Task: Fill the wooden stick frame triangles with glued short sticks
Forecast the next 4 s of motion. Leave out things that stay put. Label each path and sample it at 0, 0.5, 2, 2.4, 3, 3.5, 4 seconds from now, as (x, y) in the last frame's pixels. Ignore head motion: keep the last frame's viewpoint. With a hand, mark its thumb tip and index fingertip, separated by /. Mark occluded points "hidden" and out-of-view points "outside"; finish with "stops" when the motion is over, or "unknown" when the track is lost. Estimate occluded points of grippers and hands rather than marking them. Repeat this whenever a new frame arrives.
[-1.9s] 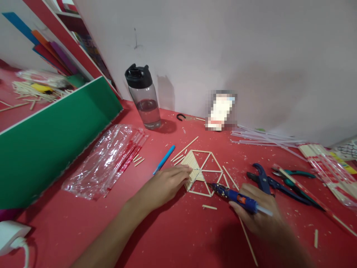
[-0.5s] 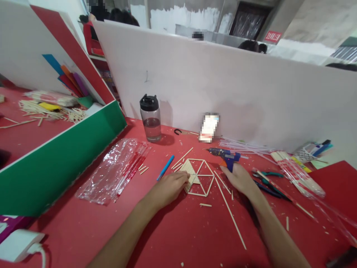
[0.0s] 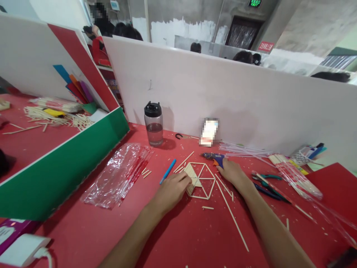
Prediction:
right hand: (219, 166)/(221, 163) (199, 187)/(195, 188) (202, 188)/(199, 192) (203, 188)/(201, 191) (204, 186)/(203, 191) (201, 187)/(200, 192) (201, 186)/(201, 189)

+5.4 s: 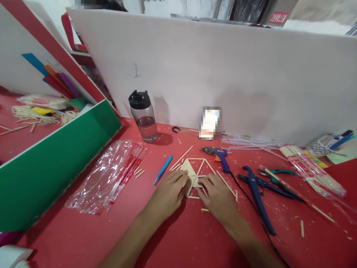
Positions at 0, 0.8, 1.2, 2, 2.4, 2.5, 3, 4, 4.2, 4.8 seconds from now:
thin wooden stick: (182, 158) (182, 158) (182, 158) (182, 158) (182, 158) (182, 158) (182, 158) (203, 168) (198, 179) (199, 184)
left hand: (186, 185)/(191, 185) (185, 187)/(190, 187) (171, 188)/(187, 188) (175, 190)/(188, 190) (174, 191)/(188, 192) (174, 191)/(188, 192) (167, 169)/(169, 170) (177, 176)/(181, 177) (190, 187)/(193, 189) (190, 182)/(190, 185)
right hand: (198, 186)/(197, 186) (198, 187)/(197, 183) (200, 191)/(197, 187) (201, 191)/(195, 187) (198, 187)/(196, 188) (198, 188)/(196, 187) (219, 179)/(215, 181) (211, 185)/(203, 175) (205, 188)/(197, 184) (207, 187)/(201, 187)

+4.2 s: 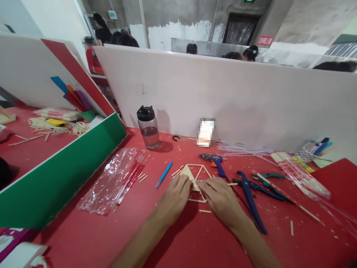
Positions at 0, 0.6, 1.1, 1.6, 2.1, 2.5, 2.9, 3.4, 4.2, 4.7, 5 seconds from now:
thin wooden stick: (195, 182) (196, 186) (198, 189) (197, 191) (197, 191) (196, 191) (197, 191) (197, 191) (195, 196) (196, 192) (196, 191)
left hand: (188, 188)/(191, 191) (188, 183)/(188, 187) (181, 178)/(181, 181) (185, 191)/(190, 192) (184, 192)/(189, 193) (185, 194)/(190, 192) (184, 194)/(189, 193) (184, 193)/(189, 193) (185, 194)/(190, 192) stops
right hand: (201, 189)/(195, 185) (203, 188)/(199, 189) (206, 190)/(203, 191) (208, 192)/(202, 195) (208, 191)/(201, 194) (208, 191)/(201, 194) (208, 190)/(202, 194) (208, 192)/(204, 195) (207, 195)/(199, 200) (207, 193)/(203, 197) (208, 192)/(203, 195)

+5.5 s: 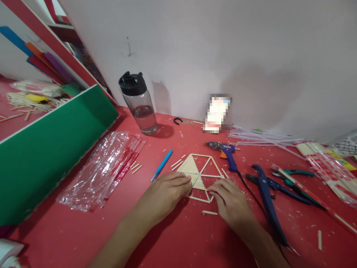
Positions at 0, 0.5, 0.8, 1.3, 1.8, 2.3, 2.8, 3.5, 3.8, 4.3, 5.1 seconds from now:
light blue pen: (163, 165) (163, 165) (163, 165) (163, 165) (163, 165) (163, 165) (163, 165) (163, 165) (163, 165) (157, 174) (177, 158)
small blue pen cap: (153, 179) (153, 179) (153, 179) (153, 179) (153, 179) (153, 179) (153, 179) (153, 179) (153, 179) (154, 179) (160, 175)
thin wooden stick: (200, 189) (200, 189) (201, 189) (201, 189) (202, 189) (200, 188) (204, 189) (205, 189) (208, 191) hidden hidden
left hand: (186, 191)/(194, 188) (185, 193)/(194, 189) (189, 189)/(194, 189) (187, 188)/(193, 191) (195, 186)/(192, 191) (188, 185)/(190, 191) (195, 188)/(199, 188) (198, 189)/(205, 191) (199, 189)/(204, 192) (197, 188)/(205, 187) (198, 187)/(202, 187)
right hand: (215, 189)/(207, 193) (216, 189)/(207, 193) (215, 190)/(207, 193) (215, 190)/(206, 193) (215, 189)/(206, 193) (214, 190)/(206, 192) (213, 190)/(206, 193) (211, 190)/(207, 195) (214, 184)/(209, 186) (154, 178)/(154, 174) (161, 182)/(163, 170)

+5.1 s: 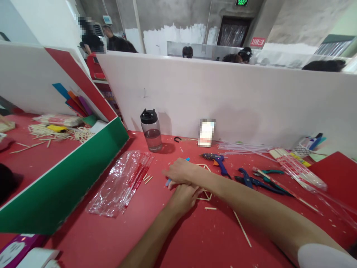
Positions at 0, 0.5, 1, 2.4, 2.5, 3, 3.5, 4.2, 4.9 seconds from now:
light blue pen: (180, 168) (204, 157) (230, 178) (220, 186) (220, 185) (219, 186) (223, 185) (220, 185) (231, 181)
thin wooden stick: hidden (214, 191) (210, 185) (204, 182) (204, 182) (204, 182) (206, 183) (205, 183) (214, 186)
right hand: (169, 187)/(169, 178) (203, 162)/(190, 156) (221, 177)/(215, 176) (209, 187)/(209, 191) (209, 187)/(210, 191) (209, 187)/(210, 191) (211, 186)/(210, 190) (209, 187)/(209, 191) (217, 180)/(218, 185)

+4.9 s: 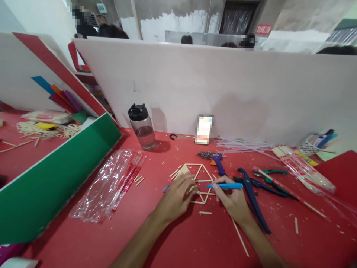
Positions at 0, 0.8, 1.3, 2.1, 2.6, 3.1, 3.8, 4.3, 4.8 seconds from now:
light blue pen: (228, 186) (218, 188) (208, 193) (179, 173) (164, 173) (159, 181) hidden hidden hidden
small blue pen cap: (166, 189) (173, 186) (185, 191) hidden hidden (150, 192) hidden hidden hidden
thin wooden stick: (208, 194) (201, 195) (201, 195) (201, 195) (201, 195) (205, 197) (214, 168) (216, 163) (212, 162)
dark blue cutter pliers: (249, 191) (249, 191) (249, 191) (249, 191) (249, 191) (249, 191) (249, 191) (250, 187) (220, 181)
left hand: (194, 190)/(196, 188) (171, 187)/(172, 188) (185, 193)/(187, 194) (168, 177)/(171, 180) (161, 179)/(162, 179) (192, 194)/(196, 195) (203, 182)/(205, 175) (203, 178)/(208, 169) (201, 180)/(210, 169)
right hand: (213, 183)/(214, 189) (214, 186)/(216, 187) (206, 193)/(207, 193) (208, 190)/(207, 190) (204, 193)/(203, 196) (208, 193)/(206, 197) (238, 172)/(235, 163) (253, 193)/(255, 180) (230, 188)/(217, 178)

